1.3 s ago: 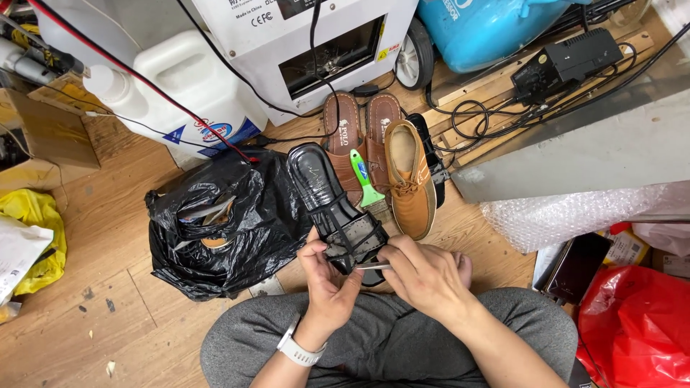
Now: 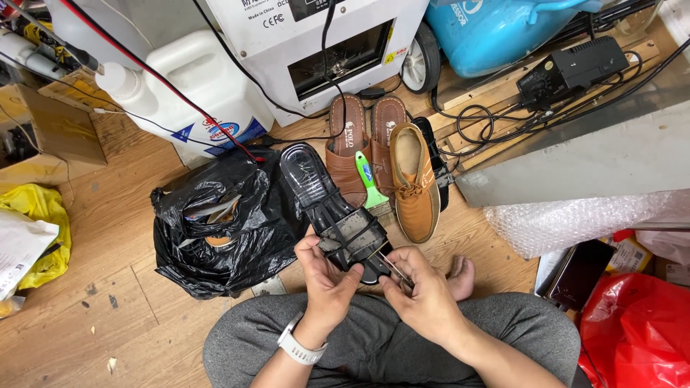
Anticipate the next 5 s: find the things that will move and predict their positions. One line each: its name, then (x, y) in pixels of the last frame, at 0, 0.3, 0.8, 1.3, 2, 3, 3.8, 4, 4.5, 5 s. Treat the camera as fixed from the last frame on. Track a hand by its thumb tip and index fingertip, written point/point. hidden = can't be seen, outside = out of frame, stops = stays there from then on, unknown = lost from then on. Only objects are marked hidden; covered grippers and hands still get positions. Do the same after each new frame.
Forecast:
black strappy sandal: (333, 212) (333, 212) (337, 214) (351, 217) (360, 213) (359, 214) (356, 220) (356, 220) (352, 218) (351, 217)
small metal snips: (397, 272) (388, 274) (390, 275) (382, 277) (381, 288) (389, 280) (392, 280) (391, 280) (400, 270) (401, 265)
left hand: (357, 271)/(323, 237) (361, 268)/(323, 238) (362, 272)/(326, 241) (366, 278)/(337, 242) (367, 277)/(341, 221) (370, 287)/(350, 230) (373, 279)/(343, 230) (373, 285)/(345, 230) (368, 284)/(342, 233) (366, 282)/(341, 232)
right hand: (386, 284)/(388, 260) (381, 287)/(383, 266) (397, 267)/(387, 256) (399, 272)/(391, 263) (393, 279)/(390, 266) (393, 278)/(392, 267) (391, 285)/(387, 274) (397, 283)/(392, 273) (409, 277)/(401, 269) (422, 269)/(422, 265)

